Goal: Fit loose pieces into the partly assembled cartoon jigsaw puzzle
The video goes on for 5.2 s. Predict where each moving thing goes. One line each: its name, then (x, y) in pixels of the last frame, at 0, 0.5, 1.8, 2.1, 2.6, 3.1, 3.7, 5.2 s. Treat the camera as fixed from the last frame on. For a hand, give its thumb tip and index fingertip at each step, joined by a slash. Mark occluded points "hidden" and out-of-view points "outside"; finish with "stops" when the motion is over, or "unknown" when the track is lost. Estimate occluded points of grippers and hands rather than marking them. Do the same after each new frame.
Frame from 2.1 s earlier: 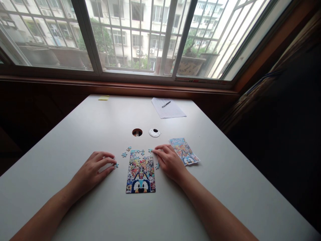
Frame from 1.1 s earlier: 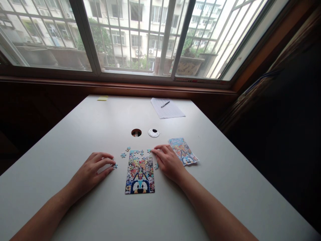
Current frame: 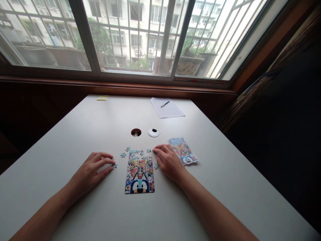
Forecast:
left hand: (111, 169)/(114, 164) (111, 169)/(114, 164) (111, 169)/(115, 163) (111, 169)/(114, 160) (111, 169)/(114, 158) (111, 169)/(114, 159) (110, 159)/(113, 155) (123, 154)/(124, 152)
right hand: (158, 156)/(152, 151) (158, 156)/(152, 151) (158, 156)/(152, 150) (157, 157)/(151, 149) (157, 157)/(150, 150) (157, 157)/(150, 150) (158, 156)/(151, 149) (163, 151)/(156, 148)

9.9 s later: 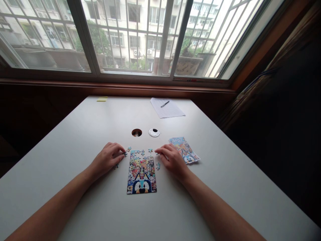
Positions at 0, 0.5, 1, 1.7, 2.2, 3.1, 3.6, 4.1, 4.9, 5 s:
light blue jigsaw piece: (126, 155) (125, 154) (125, 153) (129, 154) (136, 158) (139, 154) stops
left hand: (123, 155)/(124, 153) (123, 154)/(123, 153) (123, 152)/(123, 150) (128, 152)/(127, 150) (135, 156)/(133, 154) (129, 153)/(131, 153) (130, 158)/(135, 156) (130, 158)/(135, 157) (131, 159)/(138, 154) (131, 158)/(137, 154)
right hand: (162, 154)/(155, 153) (162, 154)/(155, 153) (162, 154)/(155, 153) (161, 155)/(154, 153) (143, 162)/(141, 157) (141, 155)/(142, 153) (137, 158)/(140, 157) (140, 156)/(139, 153) stops

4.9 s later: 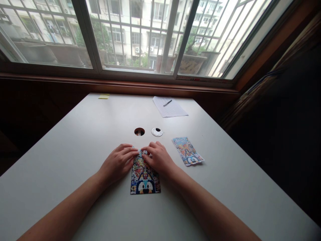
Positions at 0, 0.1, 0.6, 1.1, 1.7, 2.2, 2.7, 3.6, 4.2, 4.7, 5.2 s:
left hand: (134, 158)/(141, 153) (134, 158)/(140, 153) (133, 158)/(141, 154) (134, 158)/(142, 153) (133, 160)/(142, 153) (134, 160)/(142, 154) (134, 160)/(141, 154) (133, 160)/(141, 154) (131, 157)/(139, 153) (124, 149)/(130, 149) (118, 146)/(123, 145)
right hand: (143, 155)/(141, 151) (143, 155)/(141, 151) (142, 155)/(141, 154) (143, 154)/(142, 153) (146, 157)/(141, 156) (146, 159)/(144, 159) (146, 159)/(143, 159) (157, 146)/(151, 146) stops

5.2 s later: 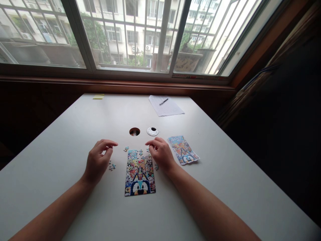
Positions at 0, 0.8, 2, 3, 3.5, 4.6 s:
left hand: (111, 147)/(117, 146) (129, 162)/(134, 153) (131, 163)/(134, 151) (130, 164)/(136, 159) stops
right hand: (152, 146)/(146, 146) (147, 150)/(143, 149) (139, 154)/(137, 154) (140, 154)/(137, 153) (141, 154)/(137, 154) (137, 154)/(138, 155)

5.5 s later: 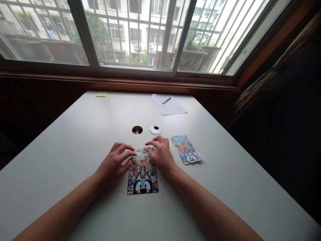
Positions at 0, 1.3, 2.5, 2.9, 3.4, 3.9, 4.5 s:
left hand: (131, 158)/(137, 156) (116, 144)/(120, 142) (129, 154)/(135, 152) (119, 146)/(124, 143) (117, 145)/(121, 141) (117, 145)/(121, 141) (118, 146)/(123, 143)

